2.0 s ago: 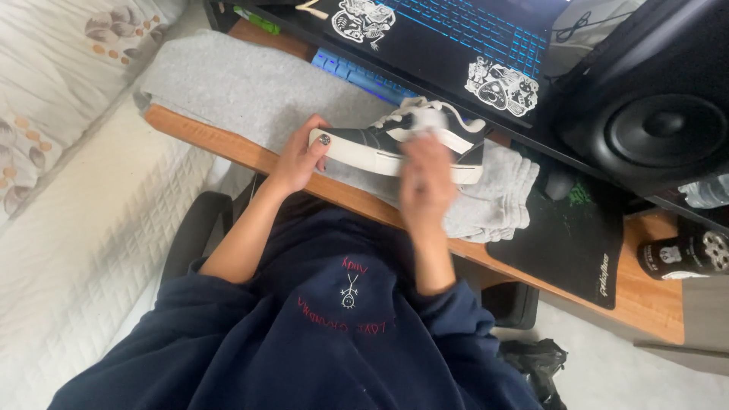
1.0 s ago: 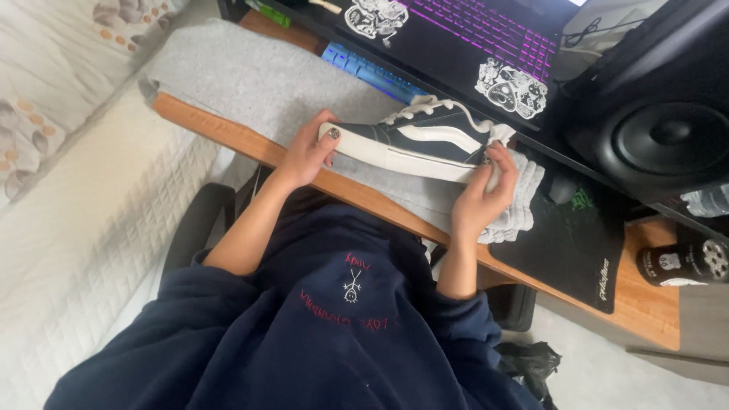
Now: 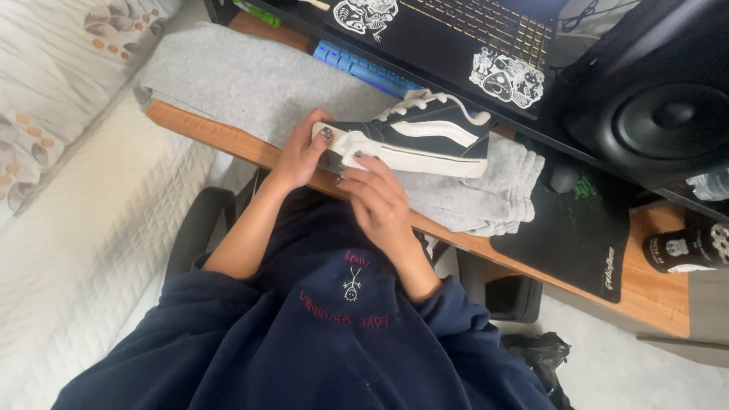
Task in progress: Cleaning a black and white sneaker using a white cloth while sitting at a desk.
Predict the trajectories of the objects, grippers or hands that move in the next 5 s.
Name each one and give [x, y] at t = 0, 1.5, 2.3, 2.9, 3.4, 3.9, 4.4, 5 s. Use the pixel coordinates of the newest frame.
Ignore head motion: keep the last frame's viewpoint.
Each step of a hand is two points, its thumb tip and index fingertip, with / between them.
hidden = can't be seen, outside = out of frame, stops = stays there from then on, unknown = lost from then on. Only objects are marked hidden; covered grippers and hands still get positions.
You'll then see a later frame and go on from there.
white cloth: [355, 150] [439, 141] [497, 142] [450, 135] [344, 130] [489, 129] [497, 151] [487, 146]
right hand: [348, 184]/[338, 183] [423, 163]/[414, 169] [498, 164]/[495, 157] [432, 157]/[427, 165] [349, 158]/[338, 165] [489, 153]/[474, 160] [499, 167]/[509, 153] [485, 167]/[487, 165]

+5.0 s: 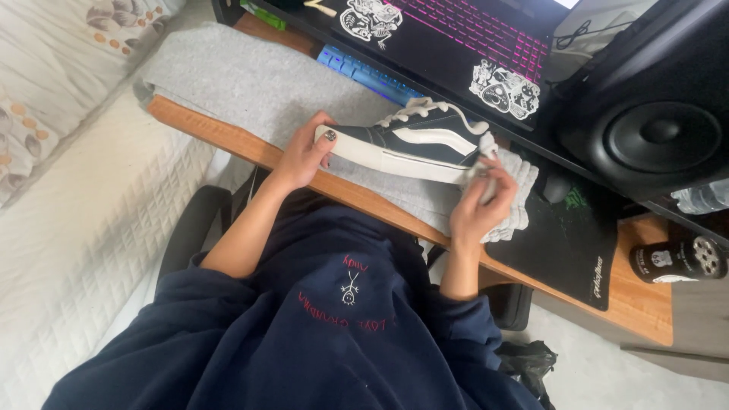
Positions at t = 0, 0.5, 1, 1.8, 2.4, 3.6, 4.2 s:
white cloth: [487, 154] [491, 149] [486, 163] [487, 165] [490, 169] [475, 185] [491, 172]
right hand: [485, 174]/[486, 173] [479, 167]/[483, 153] [477, 166]/[496, 149] [479, 169]/[497, 153] [489, 171]/[498, 160] [478, 182]/[478, 177] [495, 171]/[498, 161]

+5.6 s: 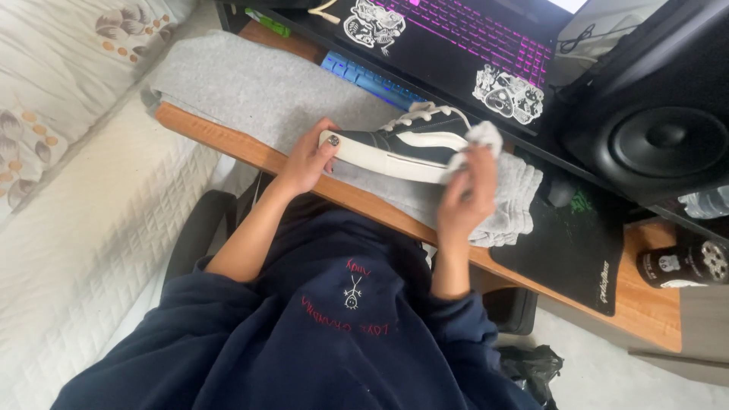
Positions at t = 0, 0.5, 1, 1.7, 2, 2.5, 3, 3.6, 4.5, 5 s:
black and white sneaker: [409, 145] [412, 158] [417, 180] stops
white cloth: [480, 142] [497, 172] [516, 178] [487, 204] [471, 203] [525, 209] [510, 173] [511, 200] [488, 172] [483, 165]
left hand: [336, 138]/[342, 141] [343, 158]/[346, 141] [356, 217]/[364, 146] [350, 215]/[367, 150] [351, 217]/[368, 151] [351, 214]/[368, 151] [349, 213]/[367, 151] [350, 214]/[369, 156] stops
right hand: [466, 166]/[465, 152] [502, 175]/[509, 160] [518, 194]/[524, 186] [483, 231]/[487, 218] [466, 203]/[459, 192] [578, 238]/[555, 226] [502, 195]/[493, 190] [534, 196]/[536, 178] [488, 183]/[476, 156] [472, 173]/[485, 154]

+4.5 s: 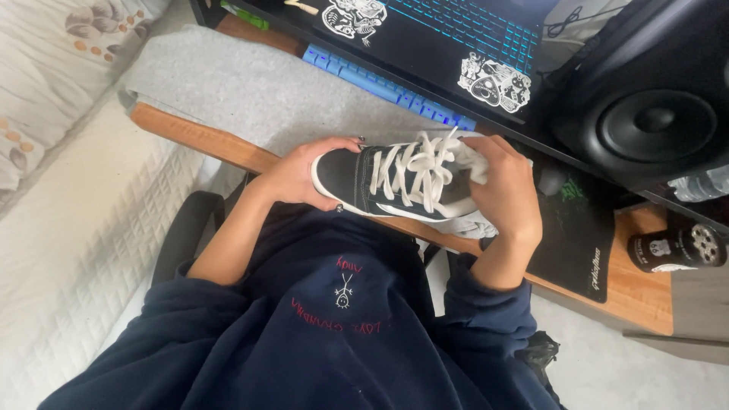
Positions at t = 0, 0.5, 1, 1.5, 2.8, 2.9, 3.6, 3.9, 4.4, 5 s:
white cloth: [475, 162] [470, 154] [486, 164] [503, 169] [493, 167] [496, 168] [488, 171] [464, 197] [466, 205] [468, 206]
right hand: [475, 172]/[462, 145] [459, 163]/[472, 143] [474, 173]/[468, 144] [490, 173]/[502, 150] [501, 168]/[495, 157] [507, 171]/[495, 157] [488, 176]/[492, 155] [458, 202]/[458, 185] [482, 211]/[458, 204] [481, 209]/[459, 201]

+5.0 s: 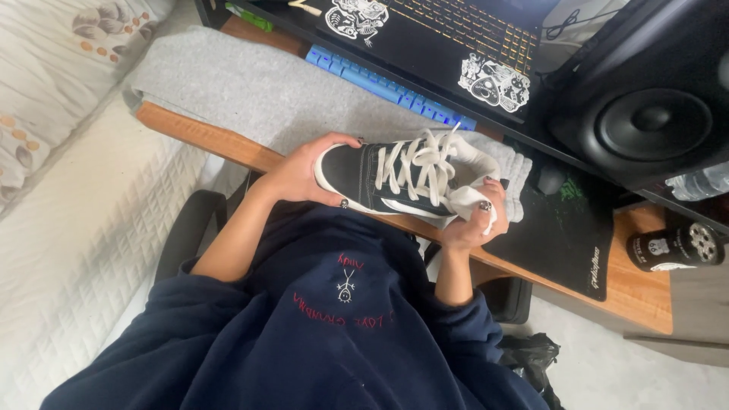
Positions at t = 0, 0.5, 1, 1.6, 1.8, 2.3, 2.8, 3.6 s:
white cloth: [470, 204] [468, 203] [469, 204] [423, 207] [394, 179] [371, 198] [421, 225] [467, 186]
right hand: [484, 207]/[462, 200] [481, 208]/[459, 198] [482, 206]/[461, 200] [417, 234]/[431, 202] [364, 203]/[362, 189] [351, 220]/[349, 220] [411, 221]/[429, 216] [474, 195]/[478, 174]

